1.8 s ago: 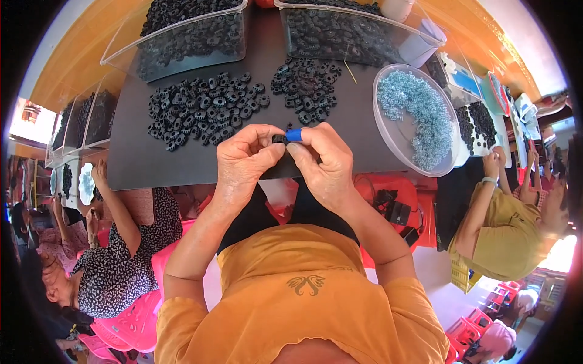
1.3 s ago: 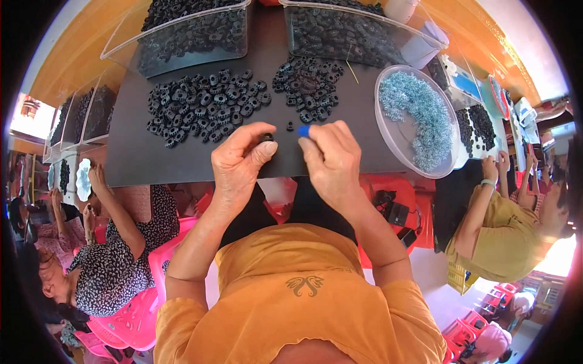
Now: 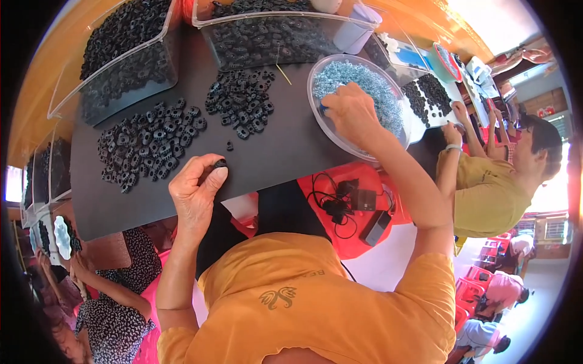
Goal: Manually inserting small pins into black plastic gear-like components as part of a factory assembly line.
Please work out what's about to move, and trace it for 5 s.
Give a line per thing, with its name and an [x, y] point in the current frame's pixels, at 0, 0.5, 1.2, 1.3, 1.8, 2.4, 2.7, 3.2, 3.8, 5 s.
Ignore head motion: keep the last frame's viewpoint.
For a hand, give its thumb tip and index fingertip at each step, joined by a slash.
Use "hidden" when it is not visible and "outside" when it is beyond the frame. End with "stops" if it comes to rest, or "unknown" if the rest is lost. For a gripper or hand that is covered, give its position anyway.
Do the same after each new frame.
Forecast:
black plastic gear: [220, 164] [219, 164] [218, 166] [219, 165] [218, 166] [217, 164] [226, 165] [233, 170] [216, 167] [226, 167]
small black plastic cap: [230, 146] [230, 146] [230, 146] [230, 146] [230, 146] [230, 146] [230, 146] [230, 146] [229, 145] [228, 163]
small metal pin: hidden hidden hidden hidden hidden hidden [279, 141] [237, 166] hidden hidden
left hand: [226, 168]/[221, 160] [225, 170]/[220, 162] [225, 170]/[219, 162] [224, 170]/[219, 163] [226, 171]/[219, 163] [224, 169]/[219, 161] [228, 171]/[228, 159] [238, 176]/[236, 166] [216, 172]/[216, 160] [230, 170]/[230, 160]
right hand: [332, 111]/[328, 107] [344, 106]/[346, 102] [332, 121]/[335, 116] [329, 118]/[333, 113] [340, 114]/[347, 111] [336, 111]/[342, 107] [290, 141]/[291, 134] [246, 165]/[243, 158] [239, 144]/[241, 136] [239, 160]/[244, 156]

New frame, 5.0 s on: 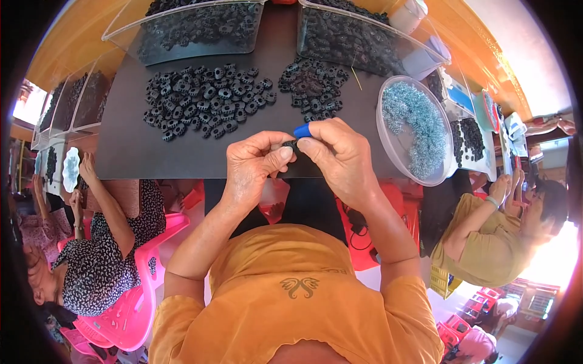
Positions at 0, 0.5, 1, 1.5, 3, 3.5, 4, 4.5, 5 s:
left hand: [291, 151]/[292, 140] [292, 153]/[294, 144] [292, 146]/[291, 140] [280, 144]/[277, 143] [305, 77]/[315, 71] [303, 105]/[313, 103] [306, 108]/[318, 105] [302, 131]/[311, 126] [311, 145]/[312, 135]
right hand: [305, 143]/[311, 141] [302, 149]/[309, 146] [305, 146]/[303, 136] [312, 148]/[312, 135] [339, 134]/[340, 124] [336, 136]/[340, 127] [340, 135]/[340, 126] [337, 136]/[340, 128] [372, 161]/[376, 157]

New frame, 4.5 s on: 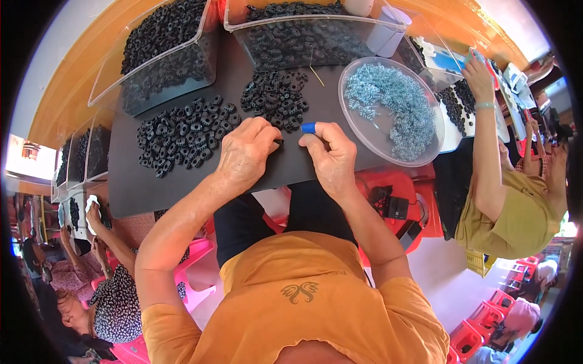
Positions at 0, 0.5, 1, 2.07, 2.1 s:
black plastic gear: [278, 142] [279, 148] [280, 152] stops
left hand: [271, 143]/[276, 136] [279, 154]/[279, 144] [281, 157]/[280, 148] stops
right hand: [308, 139]/[307, 130] [342, 155]/[344, 150] [383, 121]/[378, 116] [384, 122]/[389, 114] [383, 123]/[388, 114]

